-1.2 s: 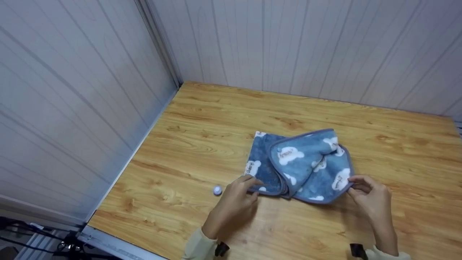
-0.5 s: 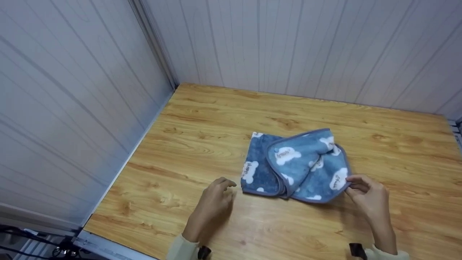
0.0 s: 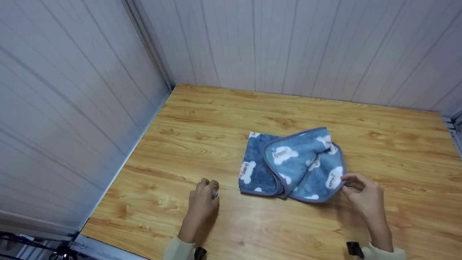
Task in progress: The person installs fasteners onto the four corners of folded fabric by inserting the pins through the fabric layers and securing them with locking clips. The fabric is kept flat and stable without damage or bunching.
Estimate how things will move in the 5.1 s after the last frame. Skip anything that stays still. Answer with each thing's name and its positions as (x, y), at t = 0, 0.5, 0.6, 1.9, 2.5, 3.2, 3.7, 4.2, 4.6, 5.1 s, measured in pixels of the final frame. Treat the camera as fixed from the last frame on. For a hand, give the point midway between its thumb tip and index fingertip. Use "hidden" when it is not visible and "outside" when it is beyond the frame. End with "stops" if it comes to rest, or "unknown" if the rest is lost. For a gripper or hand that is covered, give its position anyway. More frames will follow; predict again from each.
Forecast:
small round pale blue fastener: (214, 194) (215, 192) (215, 192) (232, 187) (250, 181) (265, 178) (276, 176) (287, 175) (296, 175) (309, 177)
left hand: (216, 190) (216, 191) (216, 191) (234, 185) (252, 181) (267, 178) (278, 175) (289, 174) (299, 175) (311, 177)

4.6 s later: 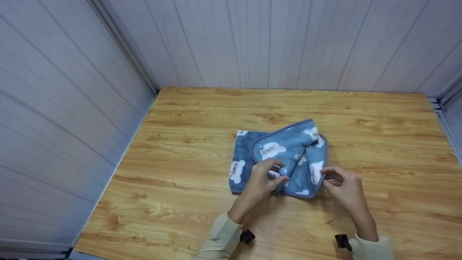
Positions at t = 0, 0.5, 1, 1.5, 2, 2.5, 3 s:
small round pale blue fastener: (283, 171) (296, 172) (304, 174) (309, 176) (309, 172) hidden hidden
left hand: (286, 171) (298, 172) (307, 173) (312, 176) (310, 186) (305, 177) unknown
right hand: (320, 175) (318, 174) (316, 174) (314, 175) (315, 173) (324, 164) unknown

